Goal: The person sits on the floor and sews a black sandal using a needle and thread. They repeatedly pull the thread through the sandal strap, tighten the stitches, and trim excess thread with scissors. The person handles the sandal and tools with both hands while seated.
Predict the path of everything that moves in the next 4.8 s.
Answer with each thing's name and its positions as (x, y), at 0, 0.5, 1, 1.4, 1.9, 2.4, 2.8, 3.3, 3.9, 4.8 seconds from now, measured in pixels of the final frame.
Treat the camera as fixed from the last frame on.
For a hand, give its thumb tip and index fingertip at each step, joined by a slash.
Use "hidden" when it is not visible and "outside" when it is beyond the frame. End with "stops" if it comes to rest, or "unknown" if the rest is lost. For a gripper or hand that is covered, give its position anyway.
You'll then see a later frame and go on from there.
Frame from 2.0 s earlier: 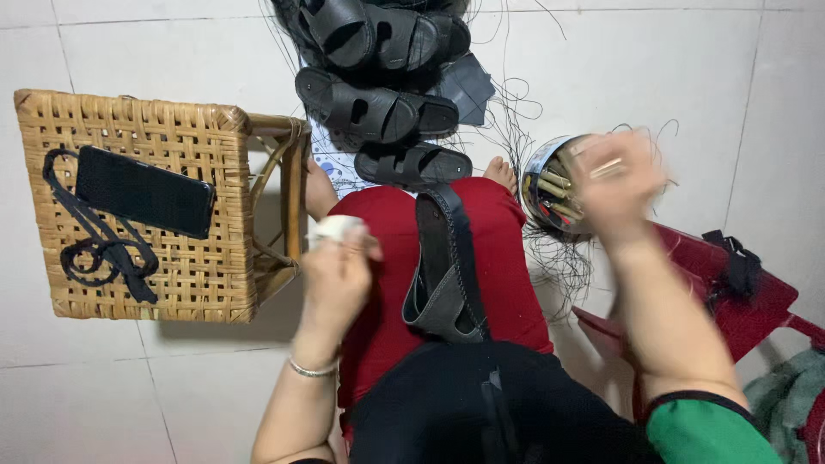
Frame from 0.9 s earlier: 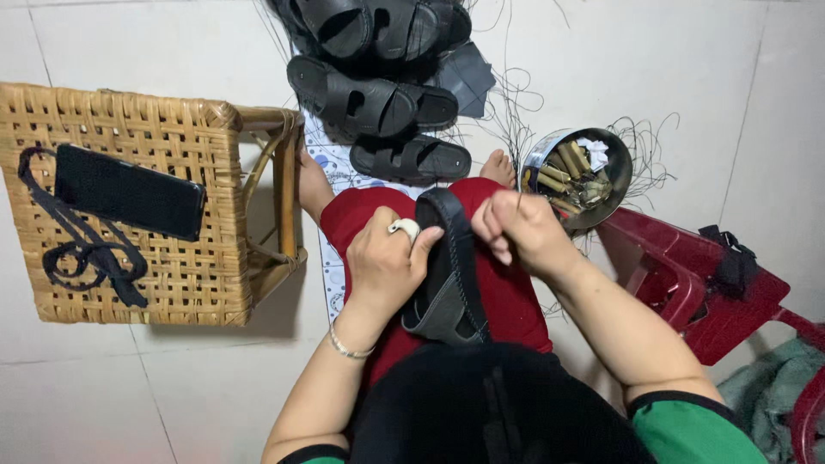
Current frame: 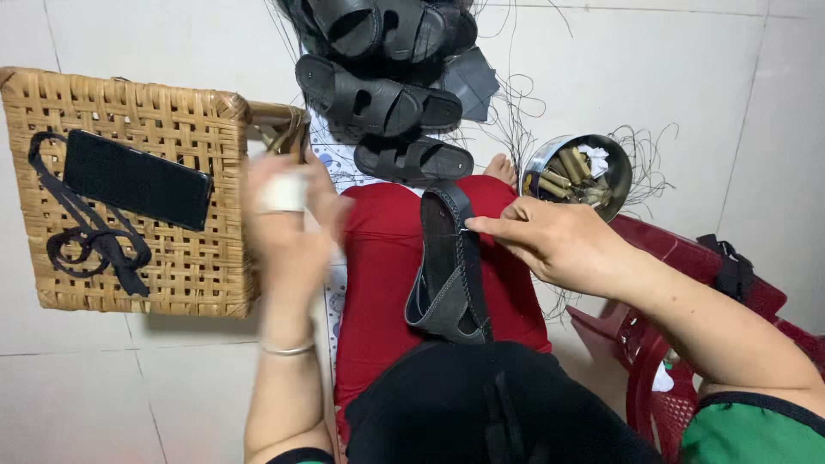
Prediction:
wooden-handled sewing awl: (505, 232) (497, 226) (487, 226) (491, 229) (544, 217) hidden hidden hidden (521, 224) (542, 167)
black sewing thread: (393, 236) hidden hidden hidden (485, 229) (442, 245) (701, 151) (595, 190) (485, 231) (374, 218)
left hand: (348, 197)/(296, 165) (469, 263)/(445, 185) (465, 269)/(454, 268) (450, 251)/(452, 225) (441, 246)/(439, 229) (435, 251)/(444, 252) (261, 222)/(254, 219) (457, 286)/(476, 266) (446, 237)/(433, 203) (305, 197)/(310, 206)
right hand: (504, 248)/(471, 229) (499, 234)/(493, 231) (477, 235)/(466, 208) (483, 238)/(473, 221) (513, 234)/(494, 222) (452, 260)/(446, 255) (775, 91)/(777, 88) (488, 250)/(473, 230) (511, 210)/(502, 251) (510, 201)/(512, 123)

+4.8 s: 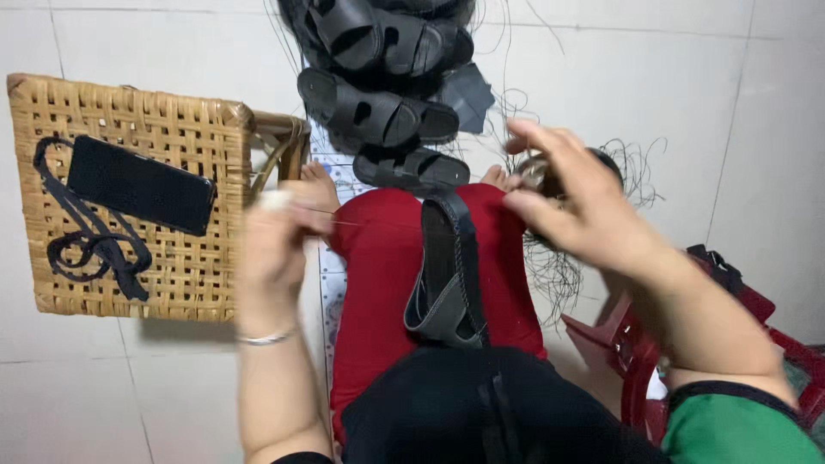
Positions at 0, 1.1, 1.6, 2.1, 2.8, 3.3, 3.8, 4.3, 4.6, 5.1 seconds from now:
wooden-handled sewing awl: (535, 174) (485, 229) (484, 224) (507, 234) (540, 265) (639, 230) (722, 201) (789, 177) (716, 193) (536, 232)
black sewing thread: (374, 223) hidden hidden hidden (475, 244) (422, 237) (432, 246) (712, 157) hidden hidden
left hand: (308, 202)/(312, 211) (467, 257)/(441, 194) (455, 289)/(451, 284) (447, 238)/(442, 209) (428, 218)/(408, 242) (400, 239)/(408, 250) (415, 273)/(419, 221) (256, 228)/(245, 203) (437, 281)/(416, 287) (436, 242)/(413, 243)
right hand: (505, 206)/(507, 132) (487, 233)/(474, 223) (477, 236)/(471, 218) (511, 243)/(484, 230) (498, 256)/(502, 279) (479, 218)/(477, 216) (442, 249)/(439, 248) outside (544, 190)/(540, 170) (505, 231)/(483, 252)

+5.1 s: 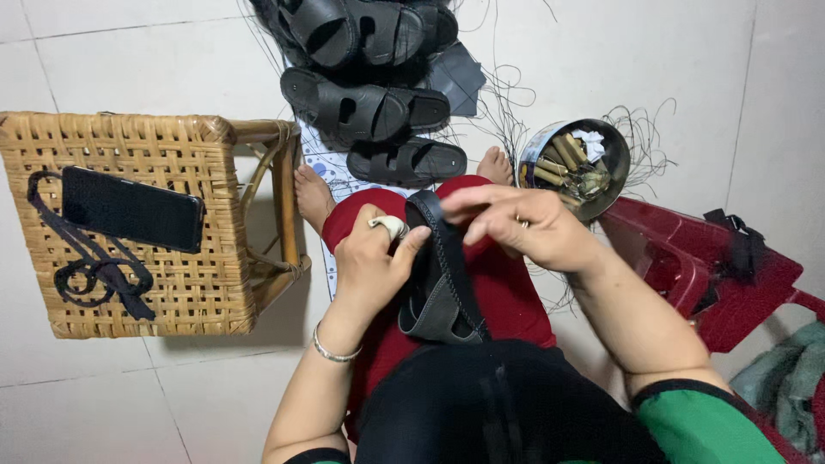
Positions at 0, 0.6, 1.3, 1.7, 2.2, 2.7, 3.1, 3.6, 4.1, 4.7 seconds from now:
black cross-strap sandal: (441, 271) (438, 275) (459, 271) (483, 290) (467, 273) (450, 261) (451, 253) (451, 247) (458, 267) (452, 268)
wooden-handled sewing awl: (522, 226) (520, 227) (518, 228) (541, 244) (520, 270) (540, 228) (511, 236) (503, 227) (499, 249) (489, 241)
left hand: (426, 240)/(404, 243) (427, 242)/(418, 220) (359, 291)/(338, 264) (433, 286)/(424, 258) (285, 333)/(285, 329) (343, 283)/(306, 262) (471, 267)/(439, 178) (474, 257)/(445, 178) (475, 273)/(448, 209) (446, 257)/(447, 241)
right hand: (489, 228)/(469, 250) (459, 198)/(452, 230) (473, 249)/(474, 177) (509, 261)/(510, 184) (487, 256)/(529, 216) (529, 233)/(529, 185) (514, 254)/(489, 237) (520, 240)/(504, 231) (491, 260)/(493, 250) (491, 254)/(488, 239)

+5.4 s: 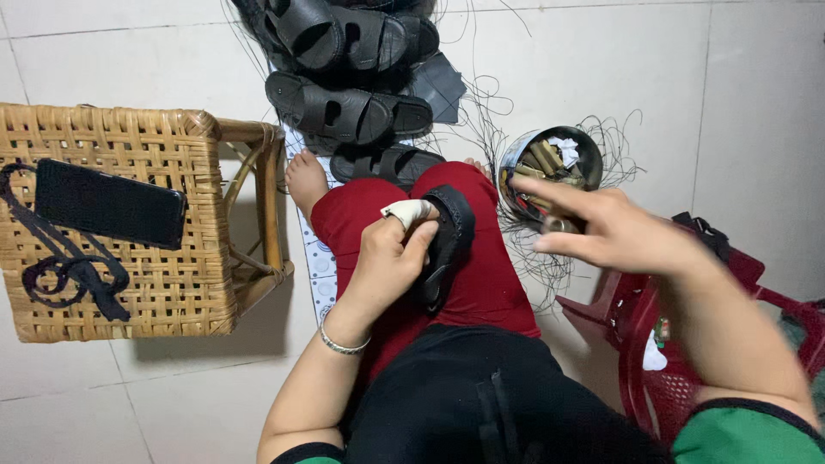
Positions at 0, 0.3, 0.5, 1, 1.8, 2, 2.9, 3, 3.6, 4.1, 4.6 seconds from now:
wooden-handled sewing awl: (554, 224) (531, 262) (539, 274) (688, 147) (508, 243) (515, 222) (493, 225) (491, 227) (486, 225) (468, 220) (484, 223)
black sewing thread: (496, 227) (479, 237) (487, 252) (376, 231) (467, 238) (442, 238) (357, 238) hidden hidden hidden hidden
left hand: (438, 231)/(439, 220) (433, 232)/(427, 229) (399, 225)/(399, 232) (276, 235)/(285, 237) (435, 249)/(425, 206) (429, 235)/(407, 250) (252, 219)/(232, 218) (345, 218)/(317, 195) (459, 254)/(436, 186) (450, 266)/(440, 256) (442, 243)/(443, 224)
right hand: (536, 242)/(510, 195) (499, 229)/(515, 265) (503, 259)/(498, 281) (662, 132)/(661, 143) (476, 248)/(463, 243) (487, 218)/(473, 251) (500, 237)/(476, 217) (494, 240)/(472, 223) (503, 233)/(485, 225) (468, 235)/(464, 214) (475, 235)/(469, 223)

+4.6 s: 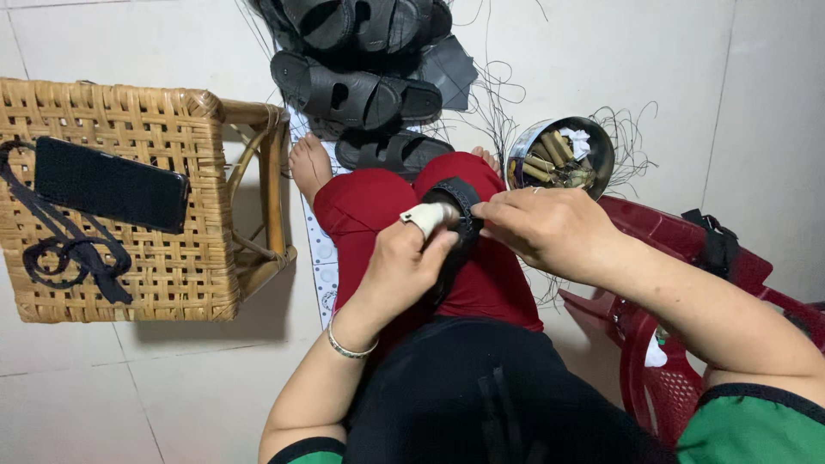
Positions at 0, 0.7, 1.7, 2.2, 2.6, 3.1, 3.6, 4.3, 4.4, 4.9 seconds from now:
wooden-handled sewing awl: (496, 222) (496, 222) (541, 261) (535, 240) (530, 224) (524, 206) (511, 205) (511, 225) (510, 221) (478, 214)
black sewing thread: hidden hidden (453, 243) (379, 222) (423, 222) (480, 223) (404, 204) hidden hidden hidden
left hand: (452, 241)/(454, 222) (447, 235)/(441, 207) (402, 218)/(407, 227) (265, 213)/(277, 220) (462, 285)/(427, 303) (440, 239)/(403, 263) (358, 235)/(372, 232) (465, 251)/(437, 185) (472, 248)/(447, 183) (463, 242)/(435, 194)
right hand: (486, 234)/(481, 222) (489, 230)/(483, 220) (499, 252)/(481, 253) (748, 111)/(736, 133) (498, 221)/(492, 181) (513, 184)/(507, 225) (482, 231)/(467, 185) (544, 227)/(477, 215) (552, 226)/(482, 211) (474, 227)/(480, 213)

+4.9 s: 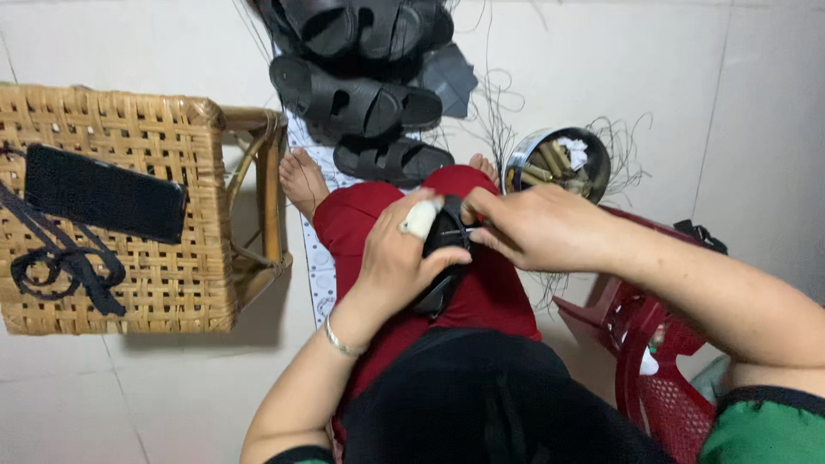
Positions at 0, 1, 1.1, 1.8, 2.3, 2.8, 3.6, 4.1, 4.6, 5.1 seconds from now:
black cross-strap sandal: (443, 253) (453, 261) (455, 259) (445, 262) (445, 262) (451, 262) (453, 264) (449, 267) (449, 264) (510, 304)
wooden-handled sewing awl: (482, 232) (572, 231) (561, 221) (664, 146) (738, 93) (525, 245) (526, 234) (549, 253) (568, 268) (584, 282)
black sewing thread: hidden (507, 236) (501, 228) (437, 235) (395, 239) (480, 245) hidden hidden hidden hidden
left hand: (466, 259)/(438, 211) (443, 232)/(442, 202) (445, 234)/(443, 195) (403, 260)/(408, 247) (364, 252)/(370, 235) (408, 295)/(426, 284) (433, 274)/(430, 292) (448, 262)/(443, 230) (223, 264)/(193, 278) (449, 312)/(419, 244)
right hand: (478, 245)/(484, 231) (564, 255)/(530, 211) (534, 249)/(515, 221) (491, 237)/(490, 234) (697, 106)/(715, 78) (489, 263)/(481, 249) (503, 216)/(484, 254) (468, 189)/(466, 227) (456, 270)/(454, 195) (566, 280)/(551, 197)

